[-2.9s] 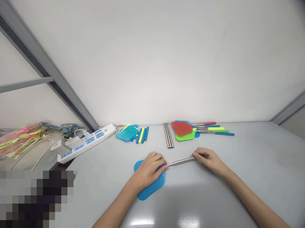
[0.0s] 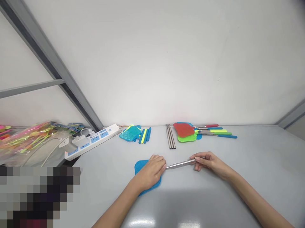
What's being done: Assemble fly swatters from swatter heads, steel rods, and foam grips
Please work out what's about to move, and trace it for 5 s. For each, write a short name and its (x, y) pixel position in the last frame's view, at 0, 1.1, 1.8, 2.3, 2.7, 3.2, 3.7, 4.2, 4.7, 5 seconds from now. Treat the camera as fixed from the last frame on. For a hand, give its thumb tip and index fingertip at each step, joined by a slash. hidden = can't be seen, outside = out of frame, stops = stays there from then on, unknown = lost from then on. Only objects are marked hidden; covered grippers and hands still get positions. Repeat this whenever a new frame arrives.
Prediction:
blue mesh swatter head: (149, 177) (152, 171) (155, 157) stops
steel rod: (186, 163) (185, 158) (189, 153) stops
left hand: (166, 166)/(163, 173) (159, 155)/(164, 150) (151, 147)/(149, 145) (150, 147)/(146, 144) (150, 148)/(148, 145) (150, 148)/(147, 145) (149, 147)/(147, 145) (149, 147)/(148, 145) (149, 147)/(146, 144) (152, 149)/(147, 142)
right hand: (197, 157)/(190, 159) (199, 152)/(193, 150) (202, 149)/(197, 147) (202, 149)/(197, 148) (203, 149)/(197, 142) (201, 149)/(195, 146) (200, 151)/(195, 148) (200, 151)/(195, 149) stops

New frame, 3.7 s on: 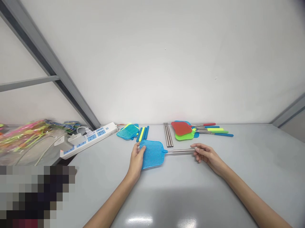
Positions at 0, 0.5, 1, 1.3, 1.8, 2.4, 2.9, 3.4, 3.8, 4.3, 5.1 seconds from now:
left hand: (147, 145)/(145, 143) (146, 145)/(145, 143) (146, 145)/(144, 142) (149, 147)/(145, 140) (150, 147)/(146, 138) stops

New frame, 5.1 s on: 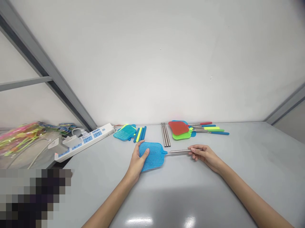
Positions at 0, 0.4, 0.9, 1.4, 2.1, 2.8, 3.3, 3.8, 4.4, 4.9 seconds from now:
steel rod: (183, 151) (184, 152) (183, 152) (183, 152) (183, 153) (187, 156) (188, 158) (188, 157) (187, 156) (186, 158)
left hand: (149, 149)/(145, 141) (149, 149)/(145, 141) (149, 149)/(145, 141) (149, 149)/(145, 141) (149, 149)/(145, 142) (151, 152)/(146, 141) (152, 153)/(147, 142) (152, 154)/(146, 142) (151, 151)/(146, 140) (149, 149)/(146, 144)
right hand: (193, 150)/(189, 149) (193, 150)/(188, 149) (193, 150)/(188, 149) (193, 149)/(188, 150) (193, 152)/(188, 153) (195, 157)/(188, 157) (195, 157)/(193, 162) (195, 157)/(191, 160) (194, 156)/(189, 159) (194, 155)/(188, 158)

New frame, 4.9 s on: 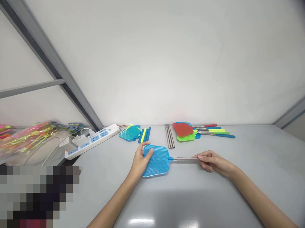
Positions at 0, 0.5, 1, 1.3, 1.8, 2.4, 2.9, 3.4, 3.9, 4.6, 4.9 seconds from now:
blue mesh swatter head: (156, 161) (157, 162) (159, 165) (159, 164) (159, 162) (160, 160) (167, 166) (165, 168) (169, 172) (171, 174) (172, 178)
steel rod: (190, 159) (191, 160) (192, 161) (192, 161) (192, 159) (198, 151) (210, 161) (209, 164) (212, 165) (211, 160) (211, 159)
left hand: (154, 149)/(150, 144) (155, 151)/(153, 147) (155, 153)/(154, 148) (156, 153)/(155, 147) (157, 151)/(155, 146) (156, 151)/(154, 146) (165, 157)/(161, 148) (163, 156)/(160, 150) (165, 160)/(163, 154) (161, 154)/(162, 150) (157, 149)/(153, 139)
right hand: (199, 157)/(192, 160) (199, 160)/(193, 163) (198, 161)/(192, 162) (198, 160)/(196, 165) (201, 156)/(193, 154) (209, 149)/(200, 147) (197, 162)/(185, 161) (194, 163)/(187, 172) (195, 164)/(194, 185) (195, 155)/(188, 168) (194, 159)/(188, 165)

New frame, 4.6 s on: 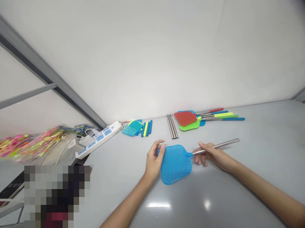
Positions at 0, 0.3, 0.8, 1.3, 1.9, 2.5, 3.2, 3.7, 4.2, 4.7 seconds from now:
blue mesh swatter head: (176, 163) (177, 168) (179, 169) (206, 186) (233, 179) (221, 151) (236, 123) (231, 116) (236, 119) (231, 120)
steel rod: (217, 146) (216, 145) (214, 142) (203, 134) (201, 129) (186, 133) (191, 129) (194, 141) (196, 135) (196, 134)
blue foam grip: (151, 127) (151, 127) (152, 127) (158, 131) (161, 134) (155, 134) (155, 134) (155, 135) (156, 136) (165, 143)
left hand: (164, 146)/(165, 141) (160, 141)/(155, 131) (160, 142)/(157, 133) (163, 144)/(164, 143) (161, 143)/(164, 143) (154, 141)/(156, 136) (155, 141)/(156, 137) (153, 142)/(153, 139) (149, 140)/(147, 139) (156, 141)/(155, 141)
right hand: (199, 143)/(193, 157) (199, 147)/(193, 153) (199, 153)/(193, 153) (202, 144)/(202, 154) (204, 136)/(199, 145) (208, 141)/(199, 135) (218, 128)/(216, 128) (223, 122)/(215, 120) (220, 124)/(218, 122) (221, 125)/(218, 120)

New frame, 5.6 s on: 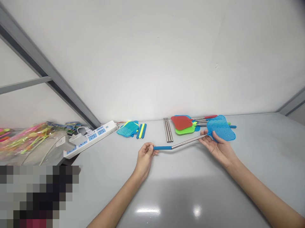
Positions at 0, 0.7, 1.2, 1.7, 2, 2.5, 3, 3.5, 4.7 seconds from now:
blue mesh swatter head: (221, 128) (222, 127) (224, 127) (222, 126) (216, 119) (175, 107) (177, 110) (179, 113) (182, 119)
steel rod: (190, 141) (189, 144) (190, 142) (191, 148) (190, 151) (170, 150) (170, 151) (170, 152) (170, 156)
blue foam grip: (162, 148) (176, 150) (177, 148) (181, 156) (180, 164) (168, 166) stops
left hand: (154, 145)/(154, 146) (167, 154)/(167, 148) (167, 153)/(168, 150) (174, 163)/(175, 164) (182, 173)/(181, 173) (179, 173)/(166, 182) (178, 172)/(166, 180) (176, 170)/(163, 178) (167, 162)/(168, 175)
right hand: (212, 133)/(210, 129) (212, 133)/(210, 130) (214, 132)/(211, 128) (212, 132)/(208, 129) (208, 125)/(205, 128) (173, 115)/(175, 129) (174, 119)/(177, 133) (176, 120)/(178, 134) (175, 121)/(167, 126)

